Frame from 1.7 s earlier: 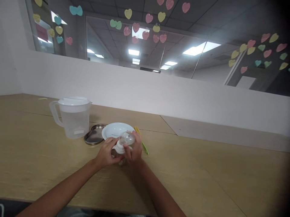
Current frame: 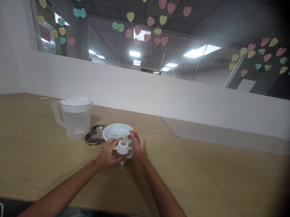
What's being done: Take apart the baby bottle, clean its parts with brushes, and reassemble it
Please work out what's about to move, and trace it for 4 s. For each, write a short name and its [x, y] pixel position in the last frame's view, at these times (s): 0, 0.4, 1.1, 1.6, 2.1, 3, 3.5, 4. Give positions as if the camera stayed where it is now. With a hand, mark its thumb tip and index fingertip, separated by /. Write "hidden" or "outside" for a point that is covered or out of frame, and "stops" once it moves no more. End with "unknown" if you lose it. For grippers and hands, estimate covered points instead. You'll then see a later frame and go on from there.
white screw collar ring: [123, 145] [123, 145] [124, 144] [122, 143] [125, 145] [128, 140] [138, 130] [145, 127]
clear silicone nipple: [124, 140] [124, 140] [124, 139] [123, 137] [126, 140] [132, 138] [144, 129] [151, 128]
bottle straw with white weight: [122, 162] [122, 161] [123, 161] [123, 160] hidden hidden [130, 138] [133, 132]
left hand: [124, 155]/[123, 140] [124, 155]/[122, 134] [125, 155]/[122, 134] [124, 154]/[121, 134] [125, 155]/[122, 135] stops
right hand: [131, 136]/[129, 132] [117, 148]/[121, 136] [119, 151]/[121, 135] [128, 142]/[129, 131] [125, 141]/[123, 140] [126, 147]/[126, 134] [134, 134]/[137, 125] [143, 128]/[148, 124]

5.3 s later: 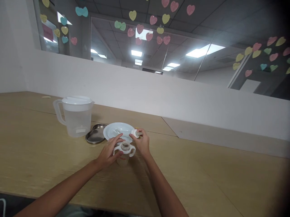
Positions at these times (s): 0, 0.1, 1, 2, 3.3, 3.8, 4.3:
white screw collar ring: [135, 133] [136, 133] [136, 134] [131, 134] [121, 137] stops
translucent pitcher with white lid: [77, 117] [77, 117] [77, 117] [77, 117] [77, 117] [87, 115] [97, 114]
left hand: [123, 151]/[123, 134] [123, 151]/[123, 134] [124, 152]/[124, 136] [124, 152]/[124, 136] [64, 118]/[54, 116] unknown
right hand: [131, 134]/[137, 133] [131, 134]/[137, 134] [133, 137]/[135, 136] [129, 137]/[130, 131] [132, 136]/[131, 134] [137, 135]/[135, 135] [148, 136]/[144, 136]

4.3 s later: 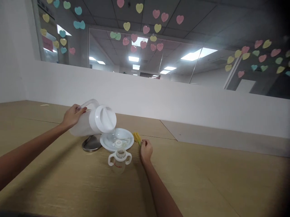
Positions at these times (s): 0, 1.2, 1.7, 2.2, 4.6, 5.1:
translucent pitcher with white lid: [92, 121] [99, 122] [100, 124] [101, 128] [77, 123] [76, 124]
left hand: [86, 108]/[81, 111] [95, 107]/[92, 106] [96, 108]/[94, 106] [97, 107]/[94, 107] [64, 117]/[61, 123] unknown

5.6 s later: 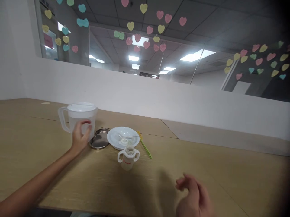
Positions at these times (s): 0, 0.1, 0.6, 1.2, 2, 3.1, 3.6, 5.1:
bottle straw with white weight: hidden hidden hidden hidden [119, 141] [131, 125] [133, 124] [133, 124]
yellow sponge brush with green handle: [144, 144] [144, 144] [143, 143] [149, 139] [139, 141] [142, 135] [144, 135] [133, 142]
left hand: [85, 125]/[81, 121] [102, 128]/[103, 127] [126, 138]/[125, 138] [125, 137]/[125, 139] [121, 134]/[126, 134] [132, 124]/[131, 126] [134, 125]/[134, 124] [135, 125]/[134, 124]
right hand: [190, 179]/[184, 177] [178, 158]/[172, 158] [147, 151]/[146, 152] [151, 150]/[148, 149] [145, 152]/[142, 152] [145, 152]/[142, 148] [148, 150]/[145, 148] [142, 154]/[138, 152]

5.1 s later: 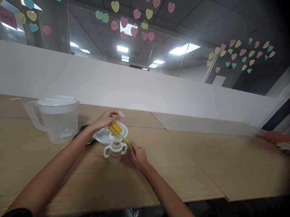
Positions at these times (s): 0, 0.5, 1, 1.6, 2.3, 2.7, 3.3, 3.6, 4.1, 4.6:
clear dome bottle cap: hidden hidden hidden hidden [115, 113] [121, 112] [131, 119] [130, 120] [124, 123] [117, 116]
bottle straw with white weight: [118, 115] [102, 112] [88, 129] hidden hidden [86, 135] stops
yellow sponge brush with green handle: [121, 134] [129, 128] [128, 128] [128, 128] [129, 128] [131, 128] [133, 130] [132, 130] [128, 131] [127, 131]
left hand: [122, 117]/[121, 117] [106, 110]/[103, 110] [93, 127]/[91, 125] [104, 125]/[105, 124] [113, 106]/[115, 108] [117, 108]/[120, 111] [127, 116]/[131, 114] [127, 116]/[130, 116] [123, 122]/[123, 121] [115, 116]/[115, 111]
right hand: [130, 146]/[127, 144] [135, 143]/[132, 141] [135, 143]/[131, 141] [134, 143]/[130, 141] [135, 144]/[131, 141] [135, 144]/[132, 140] [136, 144]/[134, 141] [136, 145]/[133, 141] stops

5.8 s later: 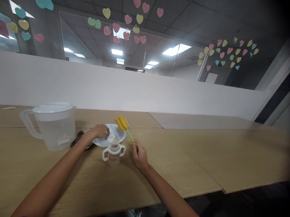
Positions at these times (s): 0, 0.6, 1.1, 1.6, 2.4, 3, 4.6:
clear silicone nipple: hidden hidden hidden [115, 137] [111, 118] [105, 113] [87, 133]
left hand: [106, 135]/[108, 134] [103, 140]/[107, 137] [114, 141]/[115, 138] [113, 140]/[116, 140] [117, 122]/[118, 112] [115, 115]/[112, 110] [86, 136]/[90, 134]

